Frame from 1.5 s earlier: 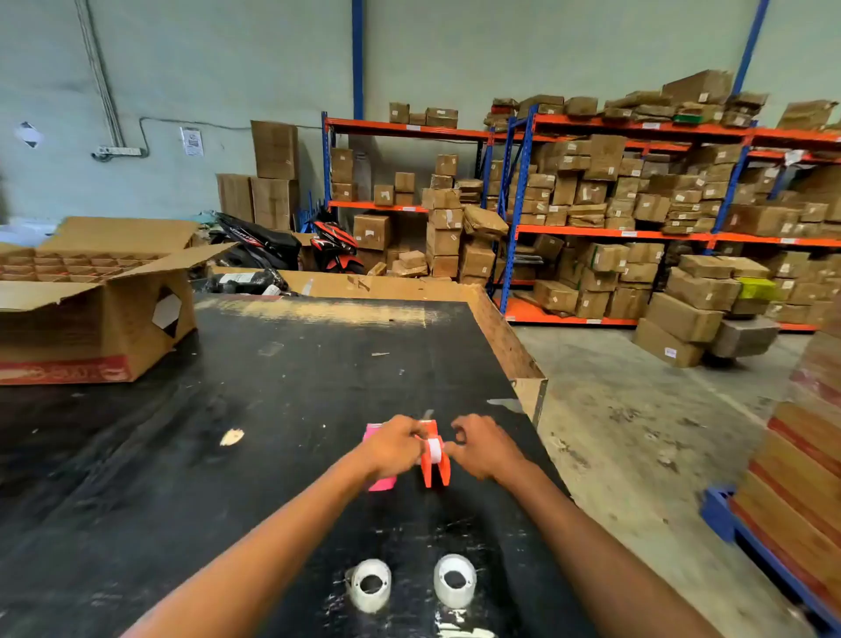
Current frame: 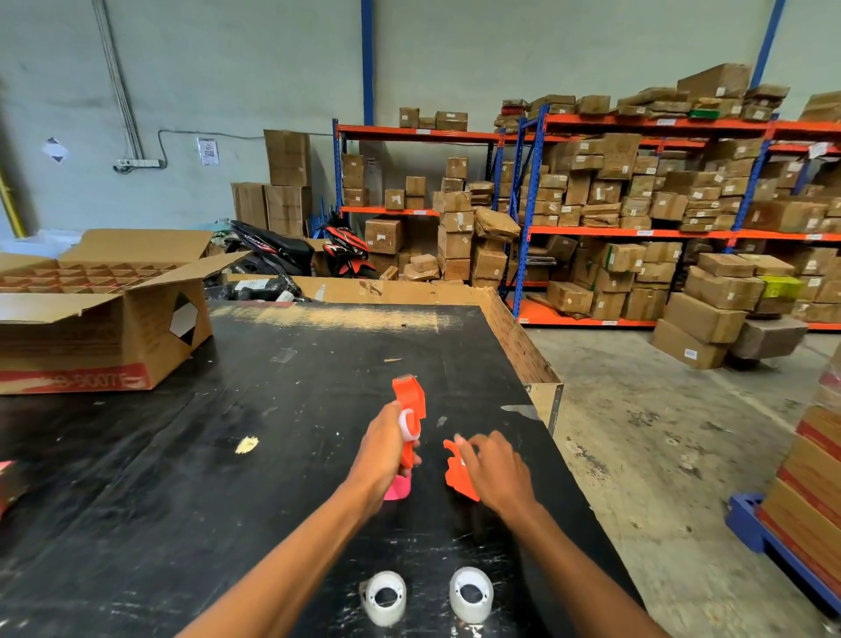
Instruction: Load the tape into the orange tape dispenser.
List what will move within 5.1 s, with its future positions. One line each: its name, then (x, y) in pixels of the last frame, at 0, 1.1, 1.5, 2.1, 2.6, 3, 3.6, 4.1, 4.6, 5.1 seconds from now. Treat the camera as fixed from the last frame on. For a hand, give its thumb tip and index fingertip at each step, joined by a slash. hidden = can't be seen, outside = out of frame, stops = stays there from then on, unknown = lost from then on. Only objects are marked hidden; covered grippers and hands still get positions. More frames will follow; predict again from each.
orange tape dispenser body: (409, 416) (453, 479) (402, 476) (393, 458) (392, 463) (389, 466) (380, 456) (374, 447) (353, 455) (369, 470)
orange dispenser side plate: (459, 472) (465, 487) (465, 487) (455, 460) (417, 453) (414, 462) (402, 479) (384, 467) (364, 479) (385, 478)
clear tape roll: (470, 593) (466, 590) (447, 485) (402, 467) (400, 472) (400, 474) (387, 467) (377, 456) (357, 468) (375, 483)
empty white tape core: (409, 424) (541, 607) stops
left hand: (404, 415)/(418, 426) (453, 462)/(459, 478) (407, 466)/(415, 479) (390, 450)/(403, 473) (385, 457)/(407, 476) (387, 457)/(411, 476) (375, 444)/(404, 446) (372, 430)/(394, 421) (351, 439)/(375, 430) (380, 457)/(390, 438)
right hand: (457, 435)/(466, 460) (465, 594)/(479, 547) (446, 481)/(450, 455) (441, 468)/(445, 472) (423, 466)/(414, 442) (415, 483)/(415, 452) (401, 472)/(389, 460) (396, 431)/(377, 425) (360, 456)/(362, 449) (385, 409)/(389, 417)

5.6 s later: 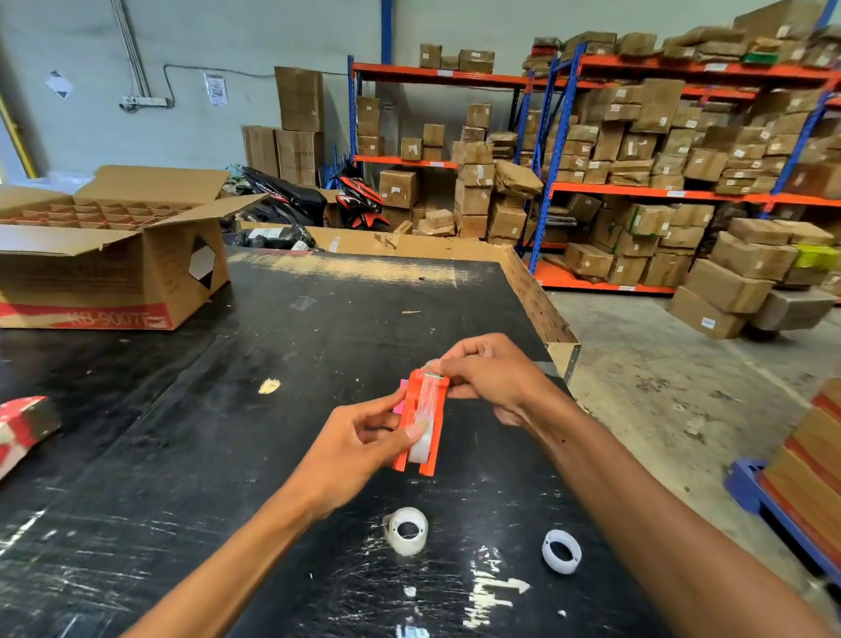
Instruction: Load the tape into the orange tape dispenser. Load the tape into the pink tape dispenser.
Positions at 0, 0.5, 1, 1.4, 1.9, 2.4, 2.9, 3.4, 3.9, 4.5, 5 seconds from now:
orange tape dispenser body: (420, 421) (480, 403) (481, 396) (462, 398) stops
orange dispenser side plate: (436, 429) (488, 411) (487, 409) (478, 413) stops
clear tape roll: (420, 438) (472, 409) stops
empty white tape core: hidden (418, 394) (418, 394) (412, 396) (405, 397) (434, 379) (441, 405) (444, 441) (437, 430) (463, 524) (475, 499)
small clear plastic spindle: hidden hidden hidden hidden hidden (437, 385) (435, 400) (432, 417) (429, 437) (403, 444) (375, 448)
left hand: (425, 427)/(426, 389) (467, 392)/(466, 405) (469, 405)/(485, 411) (444, 392)/(450, 378) (424, 432)/(415, 404) (408, 402)/(404, 384) (421, 400)/(452, 413) (436, 426)/(455, 444) (434, 415)/(445, 439) (396, 440)/(408, 433) (370, 447)/(381, 435)
right hand: (431, 367)/(438, 373) (490, 389)/(476, 405) (487, 410)/(466, 413) (489, 377)/(483, 371) (419, 406)/(416, 399) (431, 395)/(435, 383) (441, 420)/(435, 398) (440, 457)/(430, 447) (431, 445)/(433, 434) (460, 554)/(468, 527) (387, 540)/(398, 505)

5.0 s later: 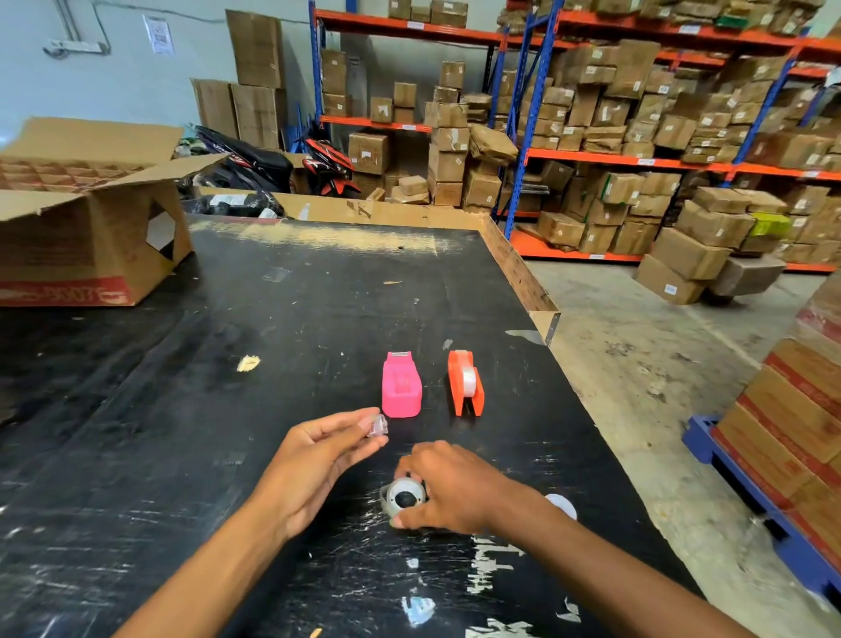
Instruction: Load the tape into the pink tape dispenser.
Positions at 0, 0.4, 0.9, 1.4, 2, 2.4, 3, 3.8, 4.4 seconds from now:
clear tape roll: (405, 499) (402, 413) (403, 399) (392, 386) (404, 379) (404, 379) (405, 390) stops
empty white tape core: (485, 480) (496, 466) stops
small clear plastic spindle: (377, 426) (389, 417) (404, 398) (392, 385) hidden hidden hidden hidden hidden
left hand: (371, 425)/(382, 413) (389, 416)/(400, 409) (405, 392)/(415, 389) (397, 384)/(400, 392) (399, 395)/(402, 364) (401, 392)/(394, 368) (399, 400)/(396, 377) (408, 382)/(394, 398) (410, 378)/(396, 394)
right hand: (392, 517)/(400, 482) (399, 434)/(398, 403) (398, 418)/(396, 385) (392, 403)/(385, 386) (404, 384)/(410, 374) (402, 387)/(399, 363) (407, 380)/(404, 381) (402, 362)/(407, 363) (406, 351)/(410, 361)

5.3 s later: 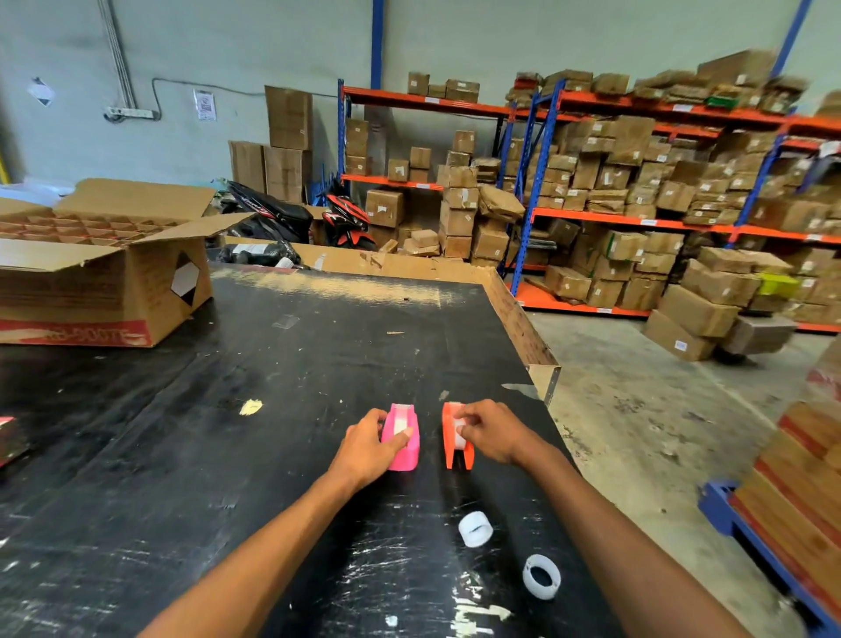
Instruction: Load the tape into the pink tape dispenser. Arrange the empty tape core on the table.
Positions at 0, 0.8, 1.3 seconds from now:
empty white tape core: (541, 576) (547, 581) (423, 492)
empty white tape core: (476, 529) (482, 535) (354, 452)
left hand: (405, 431)/(391, 418) (498, 534)/(492, 502) (368, 450)/(368, 451)
right hand: (462, 426)/(455, 413) (536, 586)/(545, 567) (416, 497)/(422, 490)

